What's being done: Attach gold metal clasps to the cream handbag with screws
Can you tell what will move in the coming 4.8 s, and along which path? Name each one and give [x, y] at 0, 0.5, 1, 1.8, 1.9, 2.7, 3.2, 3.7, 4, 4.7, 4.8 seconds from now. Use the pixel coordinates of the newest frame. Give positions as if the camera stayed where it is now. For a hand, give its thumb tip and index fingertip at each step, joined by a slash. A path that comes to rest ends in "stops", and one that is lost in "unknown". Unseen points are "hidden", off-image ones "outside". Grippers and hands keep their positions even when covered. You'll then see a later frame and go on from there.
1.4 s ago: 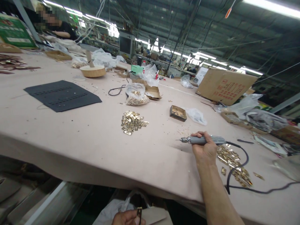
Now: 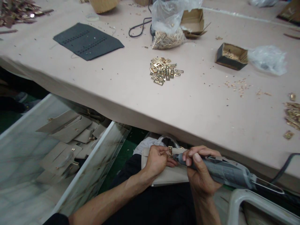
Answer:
grey electric screwdriver: [216, 168] [217, 170] [219, 170] [214, 164] [214, 164] [213, 164] [212, 162] [211, 156] [210, 155] [213, 156] [213, 156]
cream handbag: [171, 171] [171, 172] [171, 173] [170, 172] [170, 172] [171, 172] [170, 172] [171, 168] stops
gold metal clasp: [170, 151] [170, 151] [171, 152] [169, 151] [169, 151] [170, 152] [170, 150] [169, 143] [168, 140] [171, 143] [170, 142]
left hand: [170, 156]/[175, 153] [172, 157]/[175, 153] [174, 160]/[176, 154] [173, 156]/[175, 154] [173, 156]/[174, 154] [173, 159]/[175, 154] [172, 154]/[173, 152] [173, 142]/[171, 143] [170, 141]/[169, 144] [171, 145]/[167, 142] [171, 145]/[168, 143]
right hand: [195, 156]/[203, 155] [197, 157]/[206, 157] [200, 157]/[208, 157] [206, 154]/[209, 155] [206, 154]/[209, 155] [208, 154]/[211, 155] [207, 153]/[210, 153] [208, 148]/[209, 150] [208, 148]/[208, 147] [215, 150]/[213, 150] [214, 150]/[212, 150]

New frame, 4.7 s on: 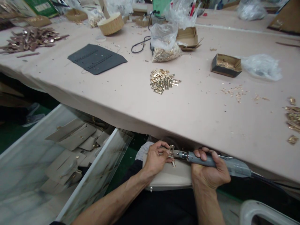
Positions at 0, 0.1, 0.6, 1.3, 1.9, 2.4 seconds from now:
grey electric screwdriver: [214, 162] [213, 162] [211, 162] [212, 163] [214, 168] [214, 172]
left hand: [172, 151]/[168, 148] [172, 151]/[169, 149] [173, 153]/[171, 152] [174, 155]/[170, 154] [172, 155]/[169, 154] [170, 158]/[169, 155]
right hand: [215, 156]/[213, 156] [214, 156]/[212, 156] [210, 155]/[210, 156] [211, 157]/[213, 158] [208, 160]/[209, 160] [205, 163]/[206, 162]

